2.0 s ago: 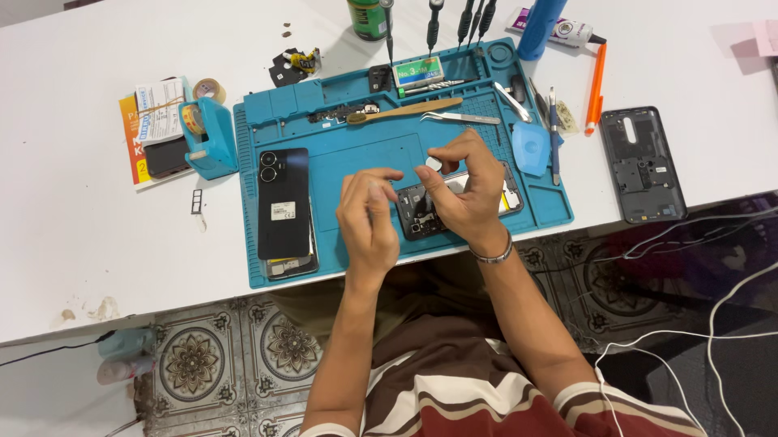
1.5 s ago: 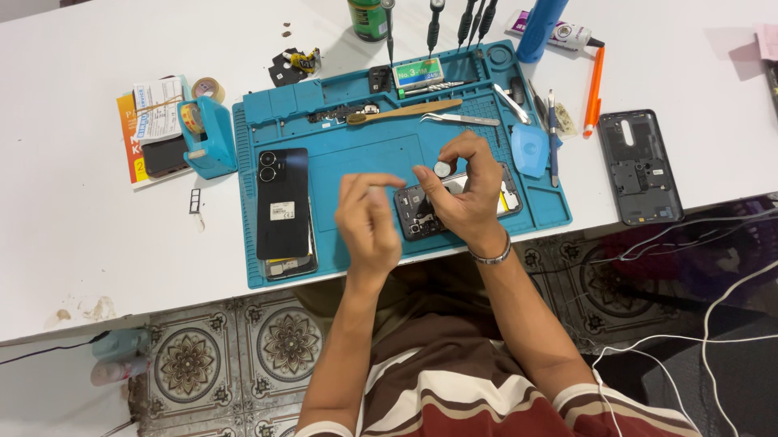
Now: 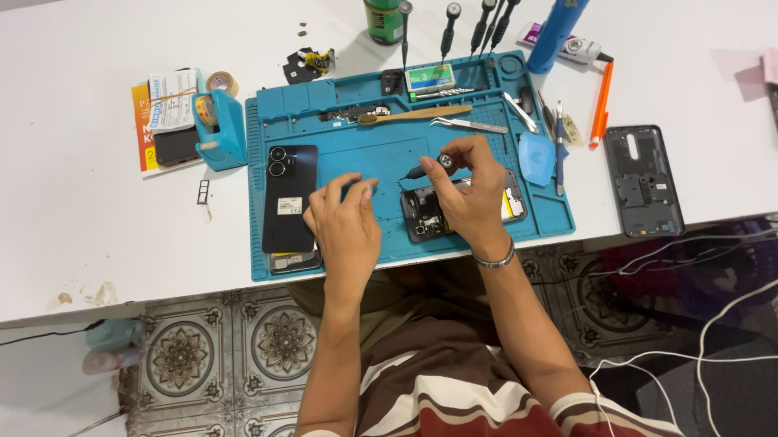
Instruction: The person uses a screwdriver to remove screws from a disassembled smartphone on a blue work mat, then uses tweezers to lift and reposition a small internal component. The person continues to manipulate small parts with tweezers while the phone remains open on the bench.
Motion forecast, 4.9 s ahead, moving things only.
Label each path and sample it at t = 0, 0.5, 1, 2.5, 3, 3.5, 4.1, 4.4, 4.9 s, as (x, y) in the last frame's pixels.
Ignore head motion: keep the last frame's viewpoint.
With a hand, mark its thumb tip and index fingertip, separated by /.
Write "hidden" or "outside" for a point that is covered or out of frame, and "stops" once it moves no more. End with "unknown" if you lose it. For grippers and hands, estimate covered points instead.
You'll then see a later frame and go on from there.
black precision screwdriver: (425, 169) (428, 171) (410, 177) (416, 211) (412, 208) (411, 198) (406, 210) (405, 204) (397, 208)
left hand: (369, 192)/(375, 184) (375, 191)/(379, 184) (357, 188)/(373, 183) (322, 210)/(361, 193) stops
right hand: (423, 160)/(445, 153) (428, 159)/(449, 153) (410, 174)/(427, 161) (406, 214)/(424, 195) (406, 207)/(422, 190) (407, 194)/(426, 181) (404, 210)/(423, 191) (402, 205)/(422, 188) (400, 212)/(417, 192)

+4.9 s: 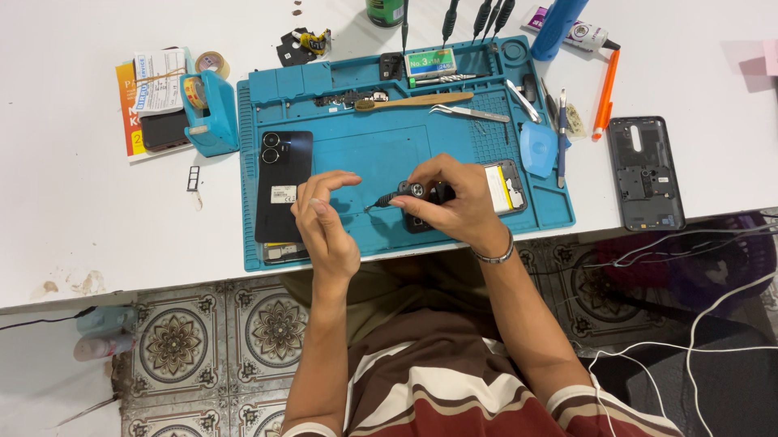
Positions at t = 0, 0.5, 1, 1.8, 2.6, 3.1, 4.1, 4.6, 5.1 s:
black precision screwdriver: (394, 198) (397, 205) (389, 204) (394, 210) (391, 203) (394, 208) (379, 199) (374, 199) (379, 189)
left hand: (316, 200)/(359, 183) (314, 201)/(360, 183) (252, 227)/(313, 191) (253, 231)/(316, 200) (257, 226)/(318, 203) (259, 227)/(321, 204) (261, 227)/(322, 204) (262, 223)/(322, 203) (263, 221)/(316, 206)
right hand: (397, 202)/(415, 182) (399, 209)/(418, 187) (395, 211)/(412, 188) (395, 208)/(416, 190) (396, 201)/(414, 187) (397, 206)/(415, 190) (392, 204)/(408, 186) (382, 206)/(393, 188) (388, 195)/(403, 177)

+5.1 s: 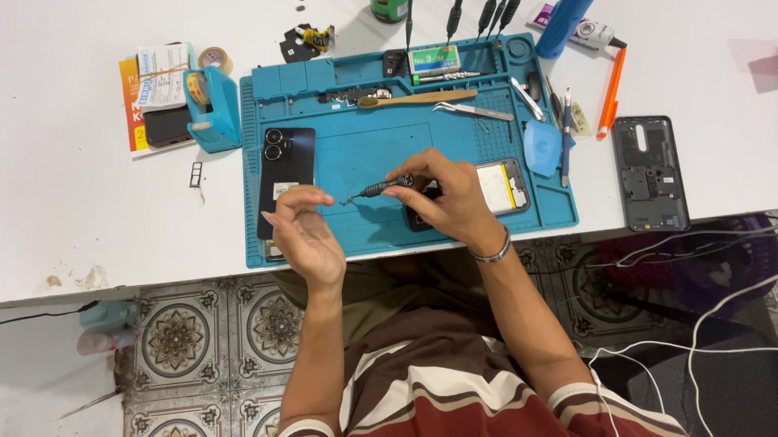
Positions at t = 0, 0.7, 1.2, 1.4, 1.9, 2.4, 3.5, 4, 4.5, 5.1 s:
black precision screwdriver: (382, 187) (378, 186) (379, 191) (380, 188) (476, 151) (558, 135) (469, 202) (487, 174) (474, 155) (471, 159)
open phone with yellow-edged battery: (470, 193) (470, 193) (470, 193) (470, 193) (470, 193) (464, 192) (393, 173) (193, 211) (221, 200) (226, 220)
left hand: (265, 218)/(319, 203) (323, 190)/(331, 178) (355, 209)/(347, 192) (352, 203)/(348, 195) (390, 217)/(366, 176) (445, 214)/(423, 160) (417, 199)/(360, 142) (248, 209)/(151, 199) (255, 200)/(194, 188) (308, 200)/(228, 166)
right hand: (390, 193)/(405, 174) (387, 197)/(399, 176) (385, 201)/(397, 180) (389, 194)/(402, 176) (494, 130)/(510, 126) (526, 138)/(529, 127) (423, 193)/(446, 193) (449, 177)/(461, 160) (459, 156)/(469, 123) (459, 158)/(468, 127)

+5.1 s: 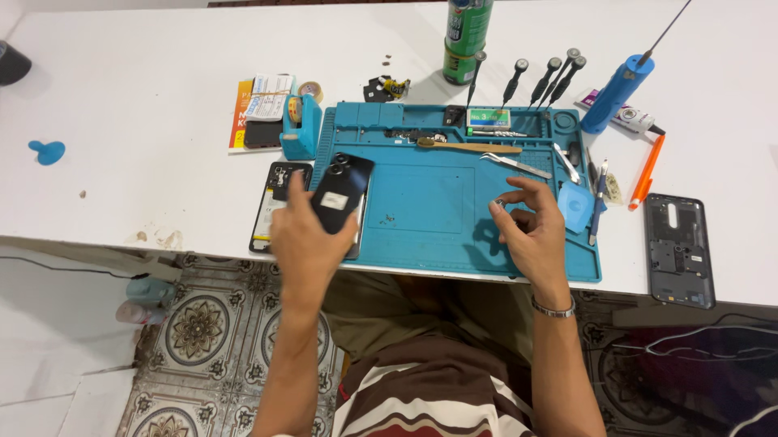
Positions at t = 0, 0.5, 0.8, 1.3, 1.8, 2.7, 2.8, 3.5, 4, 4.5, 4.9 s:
black phone back cover with sticker: (337, 197) (273, 202) (265, 207) stops
clear glass screen protector: hidden (344, 210) (342, 206) (270, 197) (277, 200) stops
open phone with white printed battery: (331, 247) (331, 247) (331, 247) (331, 247) (331, 247) (344, 209) (343, 208) (339, 202) (340, 206) (338, 189) (436, 215)
curved silver tweezers: (517, 165) (517, 165) (517, 165) (517, 165) (517, 165) (517, 165) (517, 165) (506, 165) (508, 167) (520, 169) (543, 198)
left hand: (352, 216)/(294, 173) (333, 220)/(272, 192) (362, 231)/(306, 202) (269, 206)/(219, 191) (358, 223)/(310, 196) (357, 222)/(311, 206) (356, 225)/(309, 209) (362, 230)/(316, 195) (361, 228)/(316, 192) (359, 222)/(316, 173) (446, 247)/(413, 184)
right hand: (494, 206)/(507, 181) (492, 207)/(505, 185) (491, 210)/(503, 187) (485, 212)/(495, 192) (482, 213)/(492, 195) (481, 214)/(489, 203) (480, 215)/(487, 205) (517, 181)/(522, 170) (519, 164)/(522, 162) (538, 164)/(539, 164) (560, 193)/(564, 196)

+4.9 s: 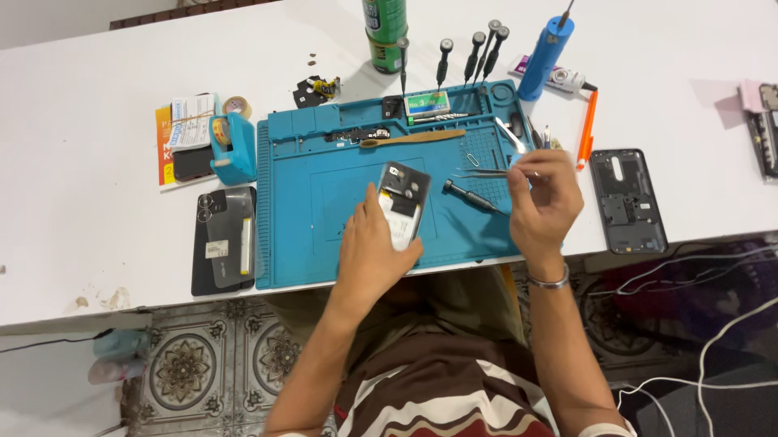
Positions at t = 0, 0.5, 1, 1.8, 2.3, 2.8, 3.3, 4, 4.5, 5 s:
open phone with white printed battery: (399, 211) (410, 209) (409, 209) (432, 219) (430, 222) (422, 219) stops
curved silver tweezers: (498, 174) (484, 214) (428, 212) (410, 182) (398, 163) (394, 147) (389, 130) (363, 190) stops
small yellow and black flex cable part: (325, 87) (325, 87) (325, 87) (345, 88) (346, 74) (343, 77) (339, 79) (354, 154) stops
left hand: (416, 238)/(369, 183) (444, 261)/(385, 191) (362, 97)/(347, 72) (382, 109)/(371, 94) (386, 109)/(378, 92) (387, 107)/(379, 91) (345, 83)/(336, 54) (364, 126)/(349, 131) (398, 141)/(370, 163) (395, 144)/(387, 135)
right hand: (513, 165)/(517, 166) (462, 212)/(470, 206) (397, 230)/(438, 189) (459, 251)/(416, 196) (404, 217)/(397, 178) (376, 230)/(377, 191) (373, 138)/(387, 145) (363, 191)/(366, 187) (370, 212)/(368, 207) (364, 211)/(362, 207)

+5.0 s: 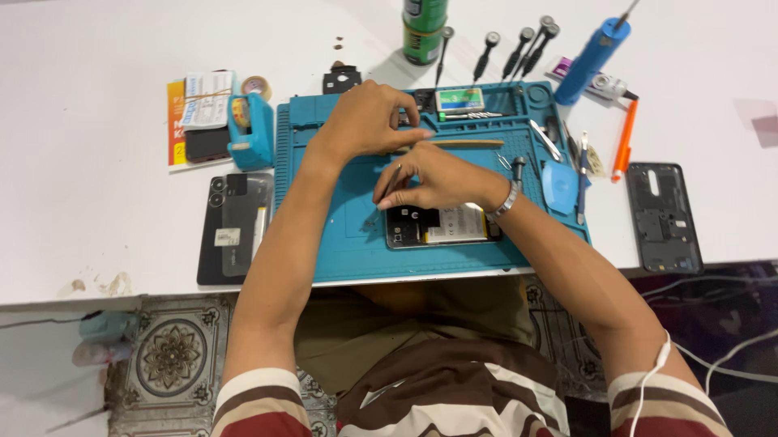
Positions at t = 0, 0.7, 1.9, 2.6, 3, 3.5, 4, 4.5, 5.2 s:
curved silver tweezers: (390, 186) (386, 184) (391, 176) (402, 156) (403, 155) (400, 154) (390, 178) (382, 180) (376, 188)
wooden toothbrush: (450, 144) (413, 81) (425, 93) (420, 88) (421, 89) (422, 92) (423, 95) stops
left hand: (416, 140)/(408, 129) (407, 80)/(433, 67) (431, 98)/(439, 91) (422, 94)/(427, 89) (424, 95)/(427, 91) (424, 98)/(429, 91) (428, 99)/(432, 95) stops
right hand: (382, 209)/(379, 203) (380, 206)/(385, 205) (381, 195)/(391, 201) (392, 168)/(398, 175) (391, 169)/(398, 176) (388, 173)/(393, 178) (381, 197)/(385, 198) (370, 198)/(387, 206) (367, 205)/(382, 209)

